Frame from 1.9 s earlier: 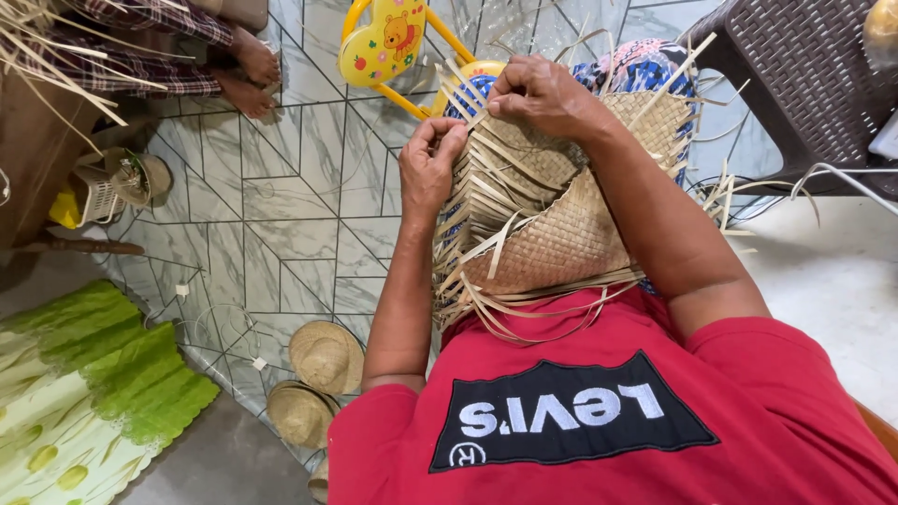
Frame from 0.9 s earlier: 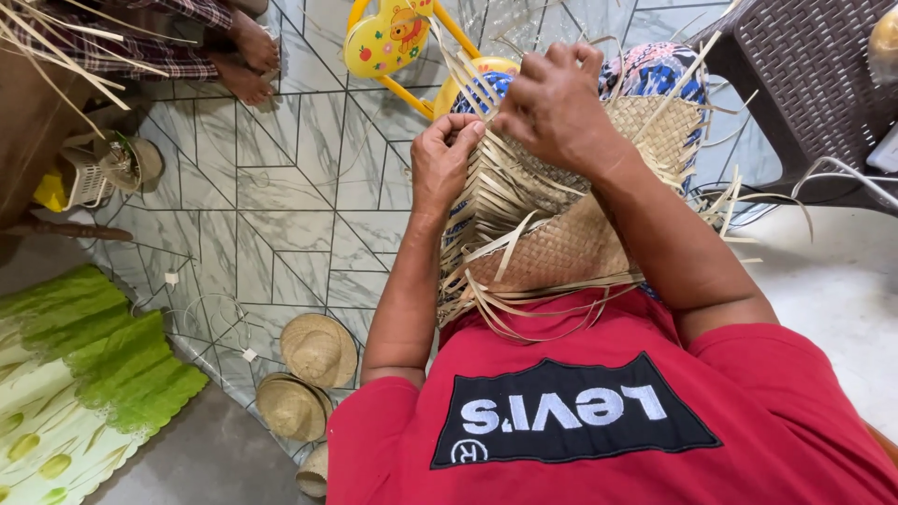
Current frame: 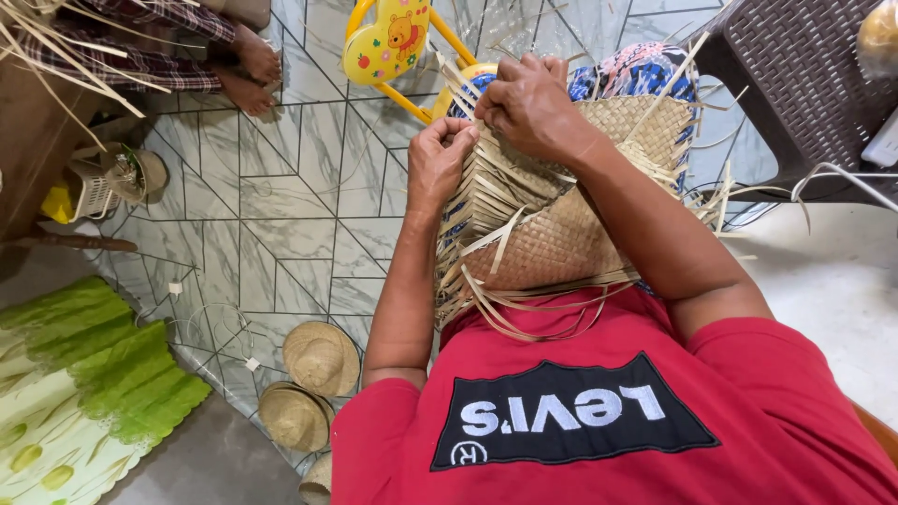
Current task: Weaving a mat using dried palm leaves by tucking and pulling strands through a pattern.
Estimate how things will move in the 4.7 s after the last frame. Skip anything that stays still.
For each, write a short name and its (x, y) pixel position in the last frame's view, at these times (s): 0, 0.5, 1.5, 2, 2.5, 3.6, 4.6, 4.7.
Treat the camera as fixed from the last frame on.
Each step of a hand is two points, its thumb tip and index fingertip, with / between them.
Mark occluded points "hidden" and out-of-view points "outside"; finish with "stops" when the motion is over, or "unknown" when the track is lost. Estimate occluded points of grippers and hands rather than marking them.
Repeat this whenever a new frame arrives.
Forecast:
left hand: (475, 130)/(475, 135) (472, 129)/(465, 136) (479, 124)/(478, 132) (490, 131)/(482, 132) (480, 122)/(476, 128) (487, 119)/(481, 119) (482, 116)/(478, 119) (482, 111)/(477, 115)
right hand: (481, 107)/(485, 115) (464, 110)/(468, 109) (492, 122)/(508, 125) (494, 108)/(504, 118) (477, 92)/(483, 95) (509, 135)/(500, 122) (484, 123)/(493, 109) (486, 127)/(494, 114)

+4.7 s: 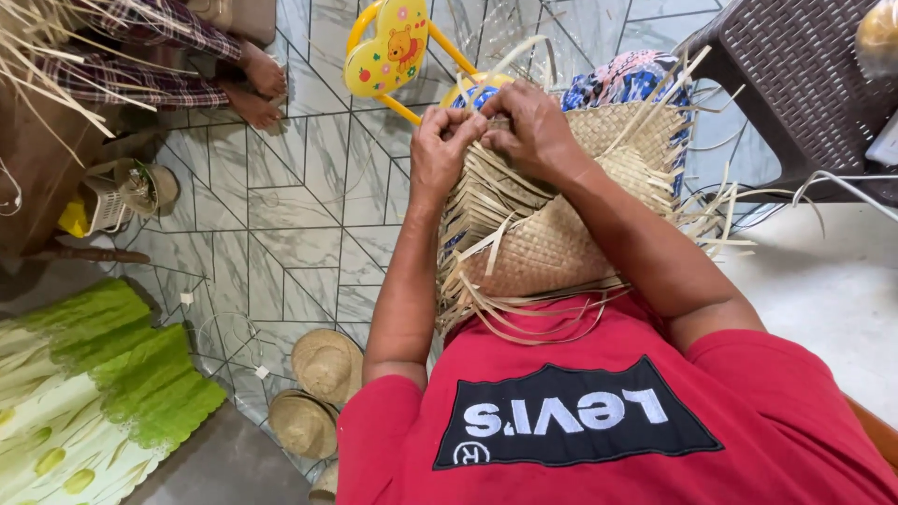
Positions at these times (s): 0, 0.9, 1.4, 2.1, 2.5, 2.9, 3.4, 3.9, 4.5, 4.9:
left hand: (478, 119)/(473, 124) (465, 154)/(462, 157) (495, 126)/(476, 117) (323, 37)/(296, 40) (480, 100)/(460, 97) (487, 95)/(467, 69) (467, 126)/(456, 95) (376, 178)/(372, 159) (392, 171)/(388, 156) (487, 130)/(477, 129)
right hand: (483, 134)/(490, 121) (481, 136)/(484, 128) (485, 129)/(492, 131) (483, 135)/(491, 134) (486, 135)/(493, 130) (499, 119)/(499, 123) (494, 118)/(494, 123) (501, 107)/(503, 120) (493, 104)/(499, 126) (503, 120)/(499, 125)

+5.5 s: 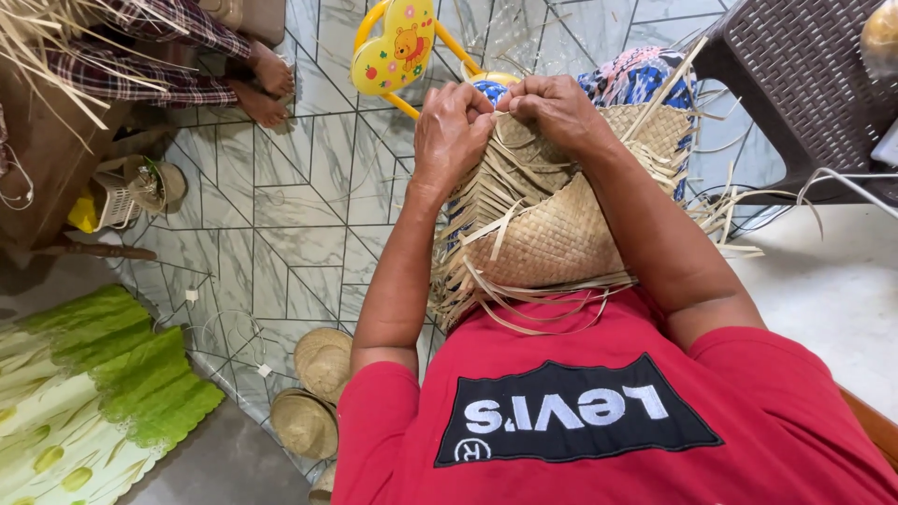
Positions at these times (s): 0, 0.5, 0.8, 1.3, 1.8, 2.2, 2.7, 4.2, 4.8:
left hand: (487, 117)/(482, 118) (485, 110)/(484, 114) (499, 91)/(491, 99) (491, 118)/(490, 110) (483, 108)/(483, 116) (498, 113)/(505, 99) (494, 119)/(507, 103) (494, 111)/(488, 121) (509, 105)/(500, 111)
right hand: (514, 106)/(500, 111) (507, 108)/(503, 115) (509, 106)/(508, 114) (505, 106)/(505, 115) (507, 108)/(505, 113) (510, 108)/(509, 114) (508, 111)/(511, 117) stops

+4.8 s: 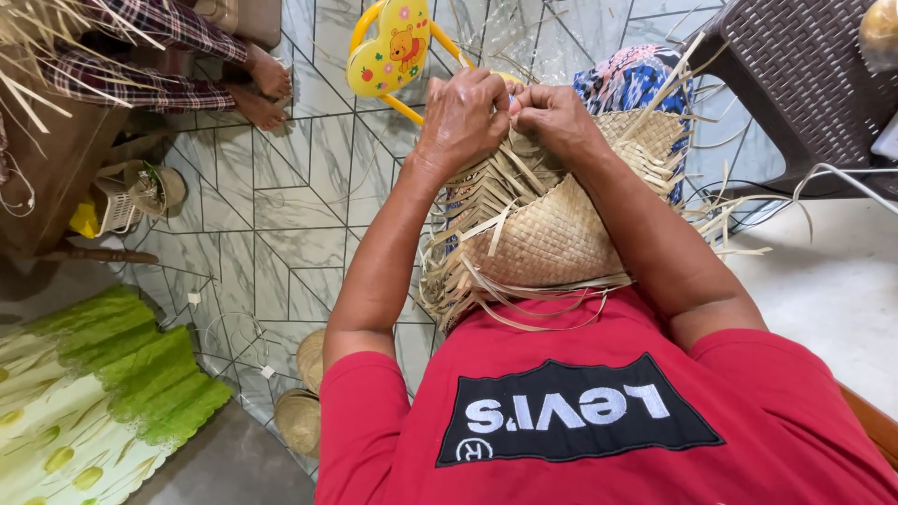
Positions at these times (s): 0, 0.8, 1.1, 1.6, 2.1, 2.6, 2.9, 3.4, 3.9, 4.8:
left hand: (506, 106)/(496, 113) (510, 102)/(506, 103) (520, 108)/(515, 104) (502, 121)/(505, 117) (487, 129)/(490, 129) (495, 150)/(483, 136) (494, 144)/(490, 144) (496, 136)/(492, 141) (496, 136)/(492, 138) (495, 117)/(489, 125)

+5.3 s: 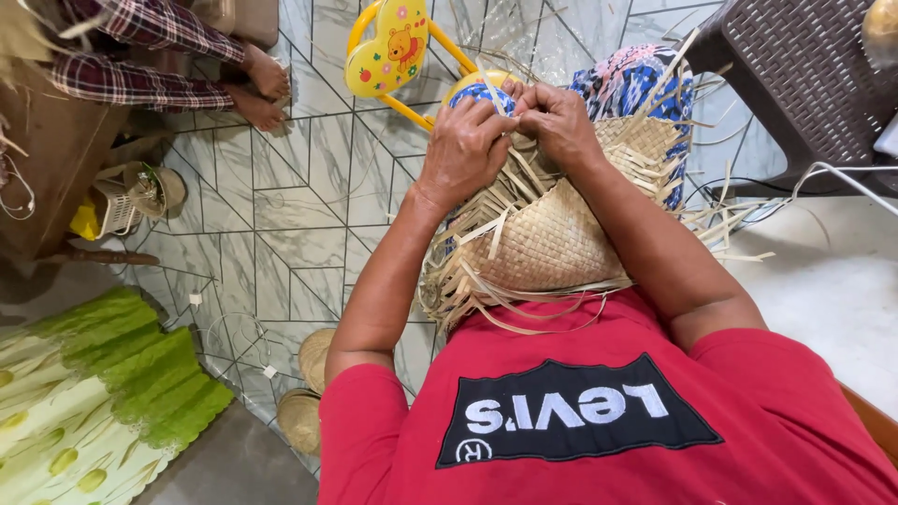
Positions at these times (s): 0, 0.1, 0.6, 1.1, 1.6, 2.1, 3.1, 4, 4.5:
left hand: (508, 128)/(507, 129) (505, 133)/(510, 125) (500, 130)/(512, 120) (498, 138)/(489, 144) (510, 143)/(496, 145) (500, 145)/(495, 142) (484, 133)/(476, 147) (489, 131)/(489, 134) (487, 129)/(486, 130)
right hand: (521, 124)/(521, 122) (522, 124)/(523, 121) (519, 121)/(516, 126) (520, 120)/(520, 130) (523, 113)/(514, 131) (511, 133)/(511, 134) (487, 138)/(497, 129) (514, 137)/(520, 145) (509, 146)/(521, 151)

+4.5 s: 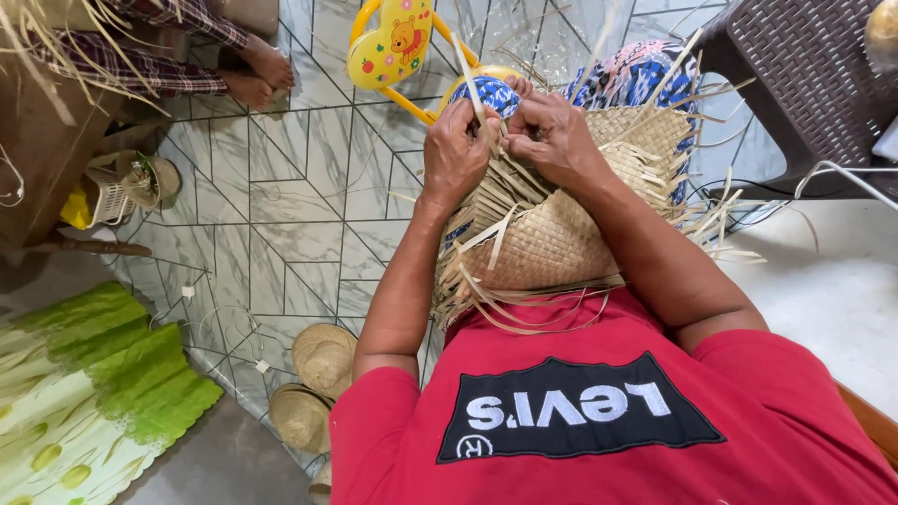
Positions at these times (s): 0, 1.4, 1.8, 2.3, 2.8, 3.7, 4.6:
left hand: (488, 120)/(488, 122) (481, 112)/(471, 121) (480, 131)/(464, 127) (469, 128)/(465, 124) (462, 125)/(469, 124) (501, 201)/(524, 198) (469, 128)/(467, 130)

